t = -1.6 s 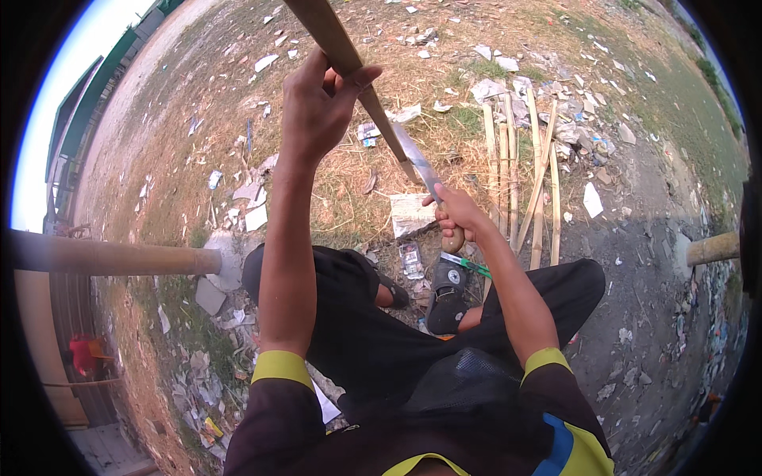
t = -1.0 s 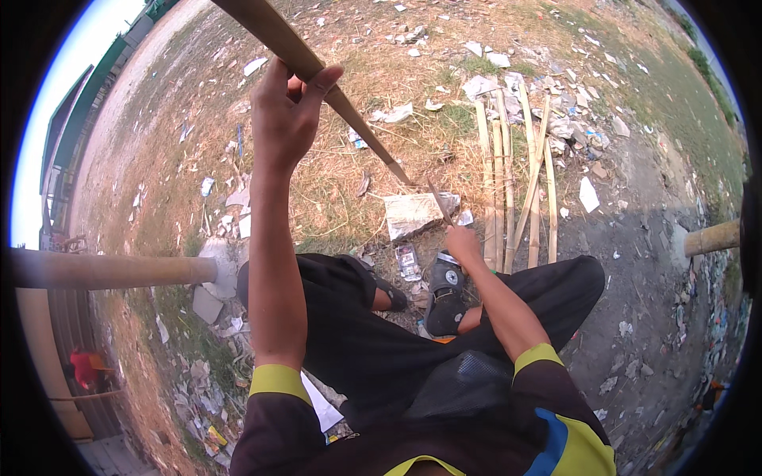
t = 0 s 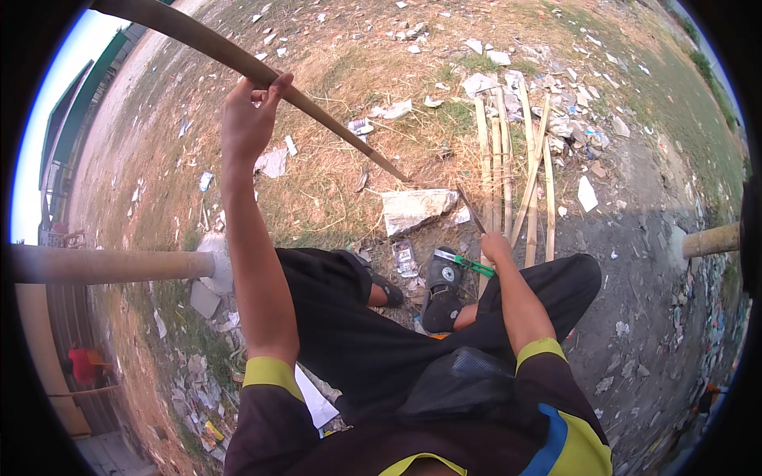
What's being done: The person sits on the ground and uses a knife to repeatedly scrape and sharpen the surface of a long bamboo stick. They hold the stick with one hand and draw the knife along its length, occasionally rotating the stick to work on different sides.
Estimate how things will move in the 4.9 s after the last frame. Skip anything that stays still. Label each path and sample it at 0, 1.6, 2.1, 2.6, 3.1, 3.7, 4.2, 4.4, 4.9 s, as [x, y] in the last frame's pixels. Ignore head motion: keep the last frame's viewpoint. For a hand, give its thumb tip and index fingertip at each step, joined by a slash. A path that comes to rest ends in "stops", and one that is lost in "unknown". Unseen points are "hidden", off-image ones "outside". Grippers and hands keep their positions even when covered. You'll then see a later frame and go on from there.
long bamboo strip: [292, 95] [339, 168] stops
long bamboo strip: [533, 171] [538, 168] [598, 135] [344, 114] [254, 110] [244, 131] [249, 157] [258, 165] [250, 180]
machete with wooden handle: [479, 224] [465, 214] stops
green utility knife: [464, 262] [464, 262] [464, 262] [464, 262] [458, 261] [441, 204] [425, 195] [385, 197] [378, 204]
left hand: [290, 80]/[274, 82] [236, 152]/[234, 164] [244, 101]/[243, 109] [261, 31]/[280, 11] [158, 75]/[171, 50] [250, 96]/[256, 91] [277, 101]/[294, 134] [280, 105]/[300, 141] [267, 122]/[298, 159]
right hand: [483, 232]/[488, 240] [513, 237]/[519, 236] [575, 147]/[580, 150] [401, 163]/[391, 187] [462, 266]/[463, 253] [443, 215]/[441, 199] [422, 220]/[422, 194] [392, 216]/[379, 208] [380, 215]/[382, 219]

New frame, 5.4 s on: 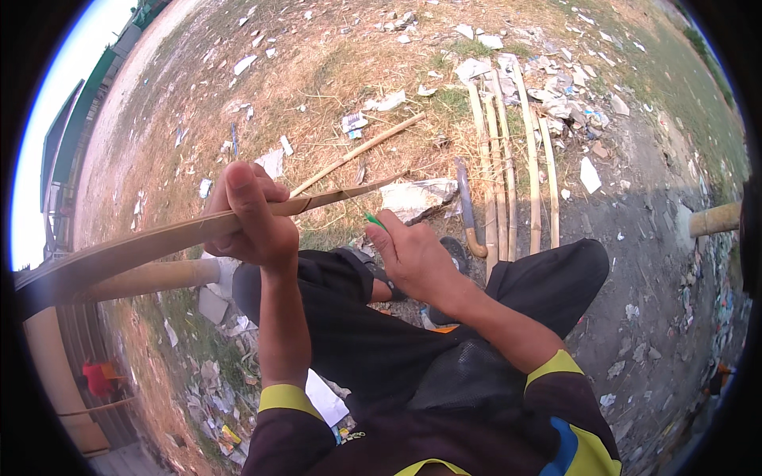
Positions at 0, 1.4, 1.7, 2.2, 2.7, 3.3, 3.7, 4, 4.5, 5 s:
long bamboo strip: [238, 220] [212, 224] [215, 236] [214, 250] [203, 257] [181, 233] [111, 204] [126, 185] [206, 225] [197, 238]
green utility knife: [371, 219] [394, 217] [388, 221] [387, 219] [408, 218] [437, 201] [410, 212] [416, 213] [428, 202] [378, 214]
left hand: [225, 166]/[269, 195] [51, 179]/[96, 224] [64, 209]/[96, 242] [64, 232]/[100, 268] [53, 226]/[101, 262] [53, 205]/[101, 241] [59, 142]/[116, 190] [66, 109]/[123, 163] [73, 205]/[94, 235] [66, 221]/[98, 247]
right hand: [373, 229]/[382, 230] [394, 226]/[401, 229] [392, 227]/[399, 228] [395, 228]/[404, 230] [410, 223]/[417, 222] [433, 207]/[437, 211] [409, 216]/[416, 216] [414, 217]/[420, 217] [428, 210]/[435, 213] [381, 222]/[390, 223]

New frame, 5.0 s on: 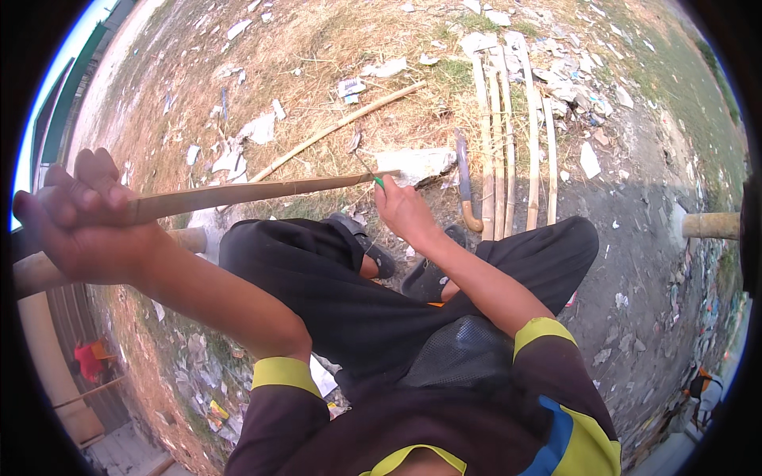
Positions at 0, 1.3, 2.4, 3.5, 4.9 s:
long bamboo strip: [179, 202] [215, 192] [203, 212] [200, 219] [225, 203]
green utility knife: [377, 180] [422, 191] [405, 173] [378, 185] [390, 192]
right hand: [379, 188]/[387, 190] [417, 194]/[425, 197] [404, 181]/[412, 186] [376, 191]/[387, 191] [389, 191]/[394, 206]

